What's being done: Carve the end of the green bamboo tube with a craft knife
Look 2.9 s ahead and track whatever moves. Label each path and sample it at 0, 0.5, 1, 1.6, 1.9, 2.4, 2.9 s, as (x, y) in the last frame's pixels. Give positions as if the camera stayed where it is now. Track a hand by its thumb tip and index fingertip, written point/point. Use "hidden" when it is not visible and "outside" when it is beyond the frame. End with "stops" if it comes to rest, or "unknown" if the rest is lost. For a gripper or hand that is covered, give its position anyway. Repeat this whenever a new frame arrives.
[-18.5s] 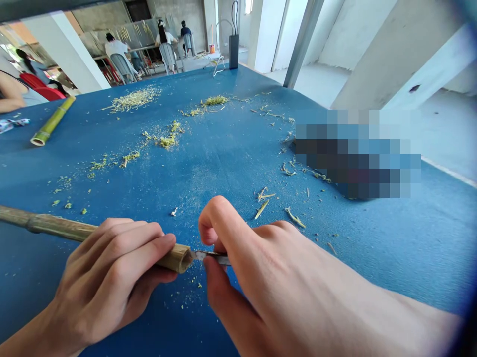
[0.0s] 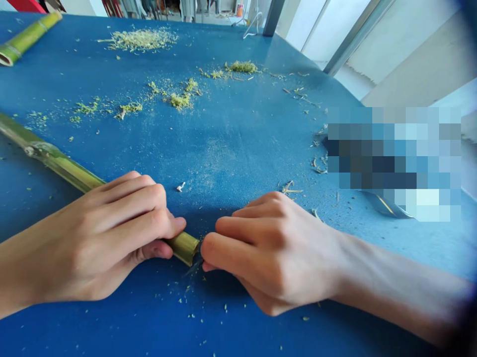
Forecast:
long green bamboo tube: (78, 177) (80, 175) (73, 173) (51, 170) (53, 169) (59, 169) (62, 169)
left hand: (166, 226)/(175, 232) (167, 226)/(177, 234) (166, 233)/(172, 238) (167, 229)/(168, 242) (166, 232)/(175, 238) (166, 229)/(183, 234) (166, 229)/(169, 245)
right hand: (220, 244)/(217, 262) (222, 237)/(219, 258) (218, 238)/(220, 260) (198, 251)/(220, 255) (196, 253)/(224, 259) (213, 240)/(218, 257) (207, 251)/(219, 260)

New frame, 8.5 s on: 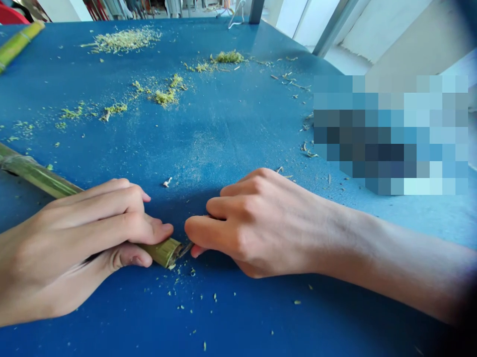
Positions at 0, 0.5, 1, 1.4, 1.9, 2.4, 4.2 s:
long green bamboo tube: hidden hidden hidden (2, 141) (46, 128) (55, 131) (77, 139)
metal craft knife: (191, 245) (188, 254) (201, 237) (211, 189) (223, 177) (226, 183) (215, 186)
right hand: (199, 239)/(216, 237) (196, 236)/(217, 244) (202, 237)/(213, 239) (212, 193)/(220, 197) (217, 181)/(229, 186) (221, 186)/(245, 196) (211, 185)/(222, 195)

